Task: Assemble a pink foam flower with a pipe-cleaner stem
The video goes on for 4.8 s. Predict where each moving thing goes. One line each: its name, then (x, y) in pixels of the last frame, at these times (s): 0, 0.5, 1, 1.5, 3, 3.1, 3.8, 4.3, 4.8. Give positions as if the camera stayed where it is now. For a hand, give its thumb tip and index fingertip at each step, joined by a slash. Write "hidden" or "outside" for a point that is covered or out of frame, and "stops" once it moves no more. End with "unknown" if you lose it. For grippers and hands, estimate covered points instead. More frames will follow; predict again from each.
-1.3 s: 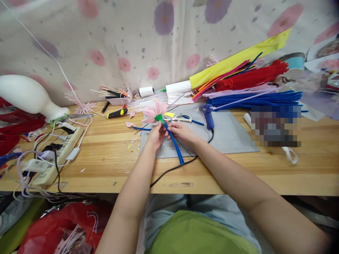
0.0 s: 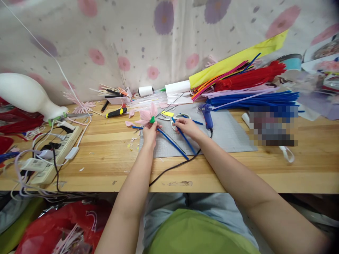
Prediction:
pink foam flower on a wire stem: (150, 116) (146, 114) (151, 112) (161, 112) (166, 113) (166, 113) (165, 112) (165, 113) (156, 110)
blue hot glue gun: (207, 113) (207, 113) (207, 113) (209, 107) (184, 121) (184, 121) (184, 121) (183, 120) (203, 111)
short blue pipe cleaner: (185, 138) (172, 126) (178, 137) stops
left hand: (157, 120)/(156, 122) (156, 120)/(152, 121) (156, 119)/(154, 121) (162, 124)/(161, 121) (163, 127)/(163, 123) (163, 127)/(163, 123) (163, 127)/(163, 122) (163, 127)/(163, 122) (156, 125)/(156, 118)
right hand: (173, 124)/(173, 126) (173, 127)/(172, 124) (196, 123)/(200, 126) (202, 113)/(204, 112) (179, 127)/(181, 127) (178, 127)/(180, 126) (178, 127)/(180, 128) (178, 127)/(180, 128) (194, 114)/(194, 120)

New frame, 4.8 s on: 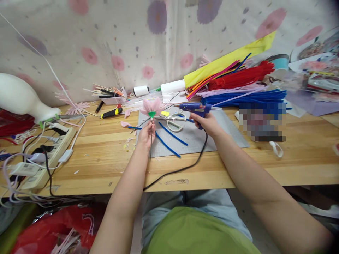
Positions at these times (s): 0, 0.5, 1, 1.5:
pink foam flower on a wire stem: (152, 109) (143, 110) (138, 112) (137, 113)
left hand: (152, 124)/(152, 118) (147, 123)/(146, 118) stops
right hand: (189, 113)/(190, 119) (196, 114)/(203, 114) (186, 132)/(192, 131) unknown

